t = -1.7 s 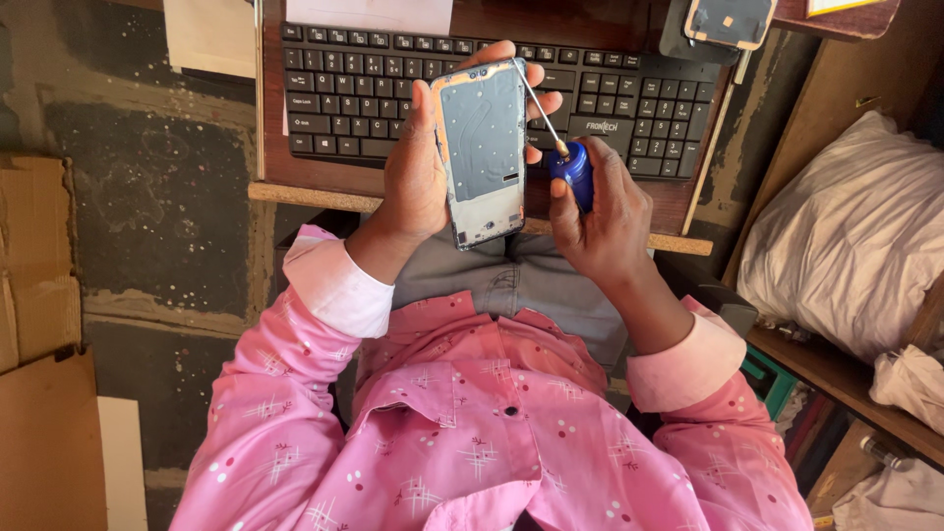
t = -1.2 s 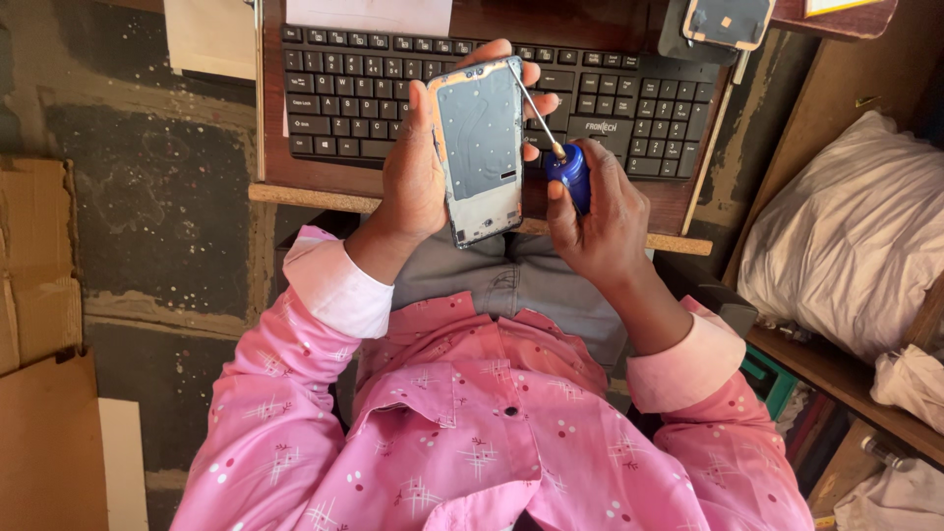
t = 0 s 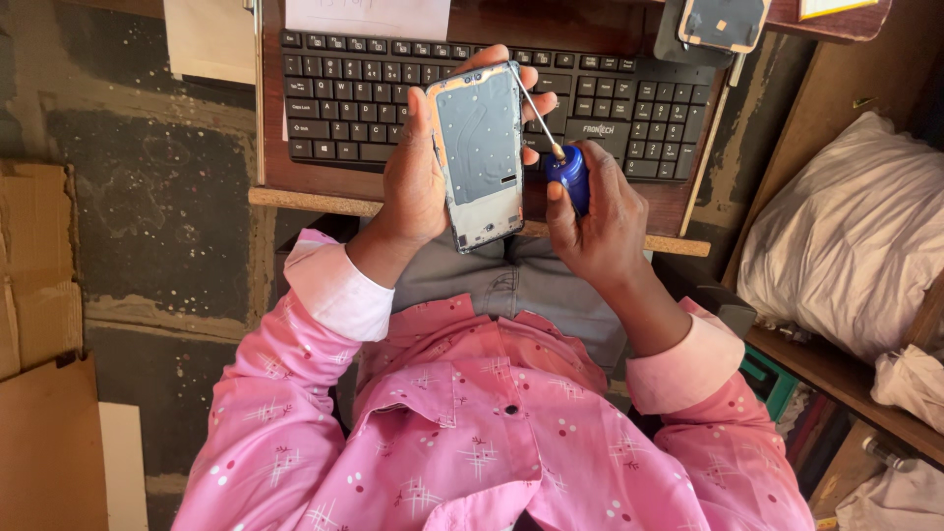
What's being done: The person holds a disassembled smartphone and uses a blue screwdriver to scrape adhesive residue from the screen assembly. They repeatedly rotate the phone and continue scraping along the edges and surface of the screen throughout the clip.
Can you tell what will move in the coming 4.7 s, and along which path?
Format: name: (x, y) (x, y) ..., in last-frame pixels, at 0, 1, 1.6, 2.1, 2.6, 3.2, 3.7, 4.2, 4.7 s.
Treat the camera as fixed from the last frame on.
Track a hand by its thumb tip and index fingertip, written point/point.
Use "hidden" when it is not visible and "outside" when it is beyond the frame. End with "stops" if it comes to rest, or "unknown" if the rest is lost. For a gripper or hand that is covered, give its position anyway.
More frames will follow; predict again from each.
blue-handled screwdriver: (566, 170) (569, 169) (570, 170) (568, 169) (571, 168) (579, 159) stops
right hand: (554, 180)/(576, 142) (555, 181)/(578, 141) (557, 182)/(579, 143) (555, 181)/(578, 141) (556, 179)/(581, 138) (563, 169)/(593, 127) stops

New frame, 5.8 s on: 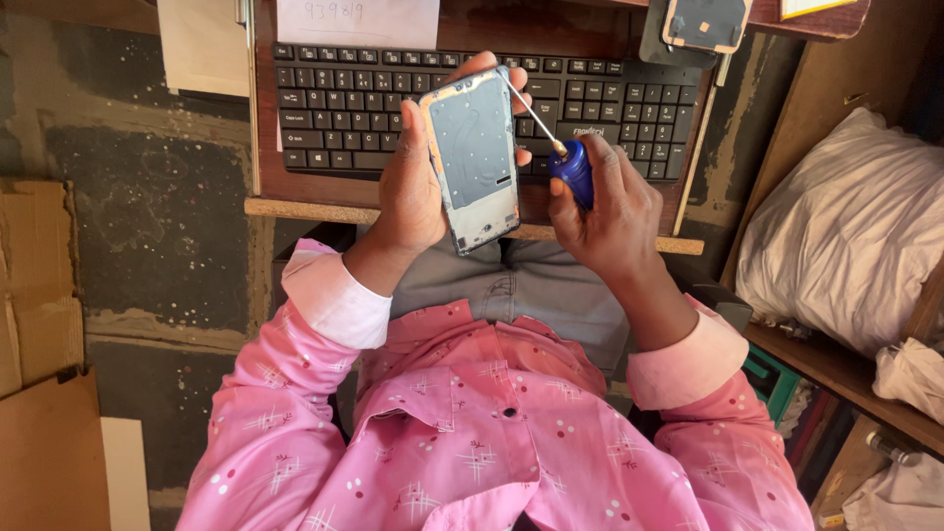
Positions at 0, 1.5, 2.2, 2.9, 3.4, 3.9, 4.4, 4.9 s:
disassembled smartphone frame: (472, 159) (474, 159) (483, 167) (485, 164) (487, 165) (487, 164) (474, 153) (483, 131)
blue-handled screwdriver: (571, 165) (572, 163) (574, 162) (572, 162) (574, 164) (574, 165) (591, 156) (568, 160)
left hand: (399, 106)/(484, 66) (402, 108)/(484, 66) (421, 137)/(481, 66) (426, 139)/(479, 64) (421, 137)/(484, 65) (420, 128)/(486, 56) (469, 85)/(467, 55) (603, 247)/(598, 205)
right hand: (555, 175)/(582, 133) (554, 174)/(585, 132) (557, 172)/(587, 130) (556, 173)/(587, 131) (556, 175)/(586, 134) (559, 176)/(590, 134) (572, 169)/(611, 114) (557, 174)/(601, 110)

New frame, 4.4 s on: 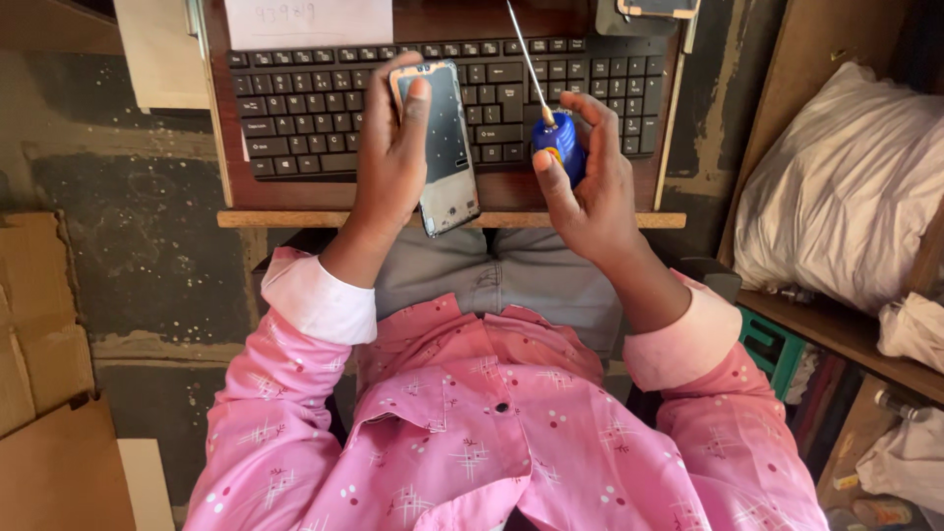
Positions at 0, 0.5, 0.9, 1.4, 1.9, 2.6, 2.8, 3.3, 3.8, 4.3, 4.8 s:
disassembled smartphone frame: (441, 148) (441, 124) (441, 124) (441, 124) (440, 122) (408, 165) (400, 171) (412, 176) (412, 174) (411, 173) (402, 192)
blue-handled screwdriver: (555, 140) (534, 146) (521, 160) (543, 142) (506, 172) (513, 185) (511, 183) (514, 177) (512, 177) (515, 173) (570, 148)
left hand: (422, 79)/(420, 48) (571, 232)/(559, 190) (591, 232)/(572, 205) (455, 113)/(429, 103) (436, 129)/(399, 106) (369, 114)/(415, 49) (305, 98)/(410, 53) (335, 130)/(439, 72) (335, 124)/(438, 70) (332, 124)/(433, 65) (333, 103)/(445, 92)
right hand: (537, 155)/(572, 95) (525, 161)/(562, 92) (515, 179)/(564, 99) (512, 166)/(527, 133) (489, 187)/(485, 148) (515, 192)/(492, 174) (510, 202)/(507, 164) (504, 191)/(517, 151) (502, 191)/(514, 151) (503, 187)/(517, 149) (555, 162)/(579, 112)

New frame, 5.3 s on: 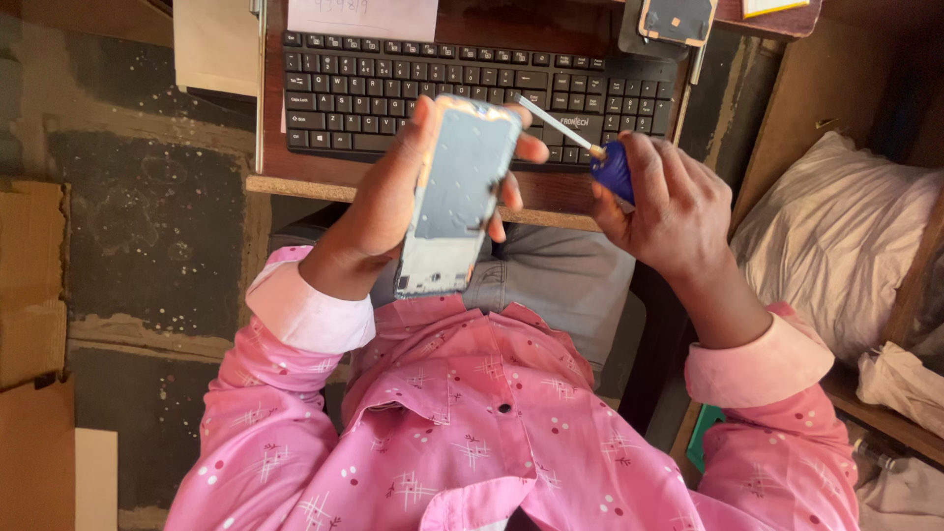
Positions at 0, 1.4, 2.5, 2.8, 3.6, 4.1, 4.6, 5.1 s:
disassembled smartphone frame: (459, 195) (469, 202) (476, 204) (475, 204) (474, 142) (491, 122) stops
blue-handled screwdriver: (614, 167) (613, 188) (610, 193) (610, 193) (613, 199) (594, 203) (581, 218) (605, 229)
left hand: (417, 99)/(524, 115) (426, 108)/(528, 111) (439, 116)/(533, 116) (439, 115)/(534, 119) (433, 55)/(491, 62) (475, 76)/(453, 18) (488, 153)/(493, 140) (196, 44)/(219, 45)
right hand: (592, 175)/(627, 131) (598, 193)/(627, 153) (592, 200)/(623, 162) (591, 200)/(622, 162) (603, 211)/(612, 182) (580, 213)/(594, 183) (565, 231)/(582, 194) (588, 240)/(604, 203)

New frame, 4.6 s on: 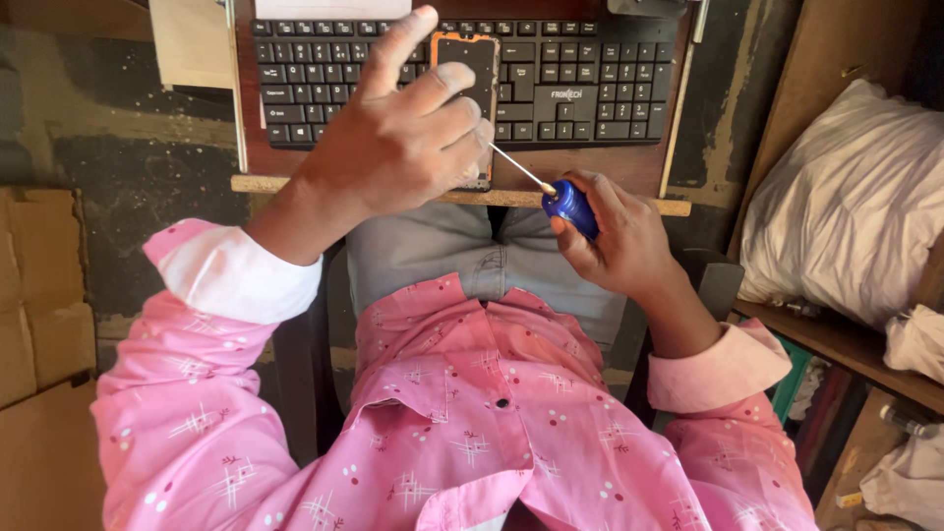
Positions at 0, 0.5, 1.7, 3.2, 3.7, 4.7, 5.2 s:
disassembled smartphone frame: (465, 106) (465, 106) (456, 114) (444, 140) (446, 138) (478, 144) (481, 145)
blue-handled screwdriver: (568, 205) (593, 215) (520, 172) (582, 173) (574, 180) (555, 193) (557, 191)
left hand: (464, 144)/(468, 130) (149, 52)/(172, 51) (450, 126)/(419, 115) (429, 183)/(463, 97) (429, 182)/(458, 100) (450, 207)/(465, 99) (452, 204)/(467, 104)
right hand: (552, 220)/(568, 179) (576, 228)/(591, 188) (528, 164)/(502, 147) (567, 184)/(590, 140) (561, 191)/(584, 151) (540, 203)/(568, 164) (543, 200)/(573, 160)

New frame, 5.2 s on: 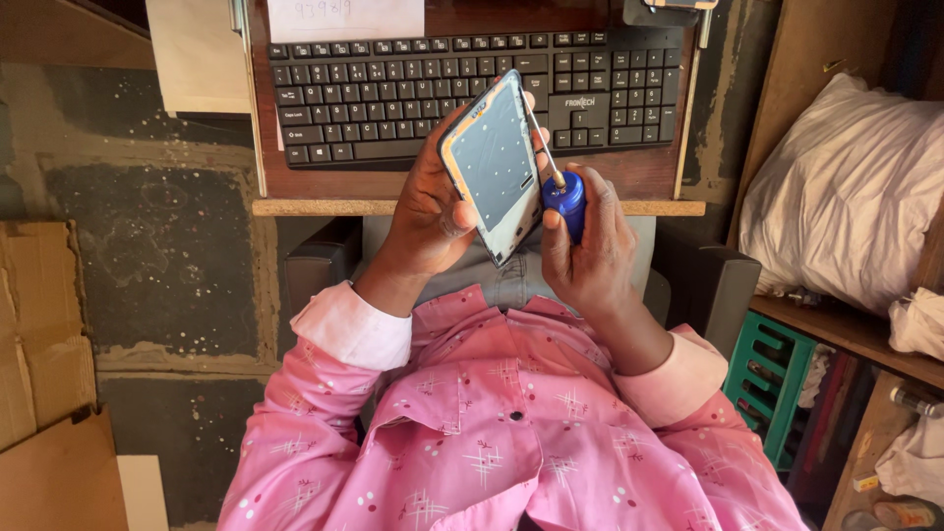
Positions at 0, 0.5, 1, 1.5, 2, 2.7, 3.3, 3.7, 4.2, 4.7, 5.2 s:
disassembled smartphone frame: (494, 165) (493, 166) (490, 166) (493, 168) (482, 160) (490, 164) (486, 163) (499, 173) (500, 176) (502, 184) (507, 186)
blue-handled screwdriver: (563, 196) (565, 196) (564, 201) (566, 197) (558, 209) (565, 197) (564, 205) (571, 201) (567, 205) (584, 217) (576, 216)
left hand: (461, 218)/(471, 116) (462, 218)/(471, 114) (455, 217)/(473, 113) (461, 218)/(479, 115) (456, 222)/(457, 109) (460, 218)/(469, 114) (455, 218)/(466, 109) (468, 232)/(477, 122) (470, 230)/(481, 125) (470, 248)/(482, 132) (474, 250)/(486, 143)
right hand: (549, 206)/(578, 164) (550, 206)/(580, 164) (548, 210)/(579, 167) (550, 209)/(578, 168) (544, 219)/(571, 176) (549, 207)/(580, 164) (548, 213)/(578, 173) (555, 212)/(584, 172) (553, 215)/(579, 175) (570, 225)/(598, 185) (559, 227)/(588, 187)

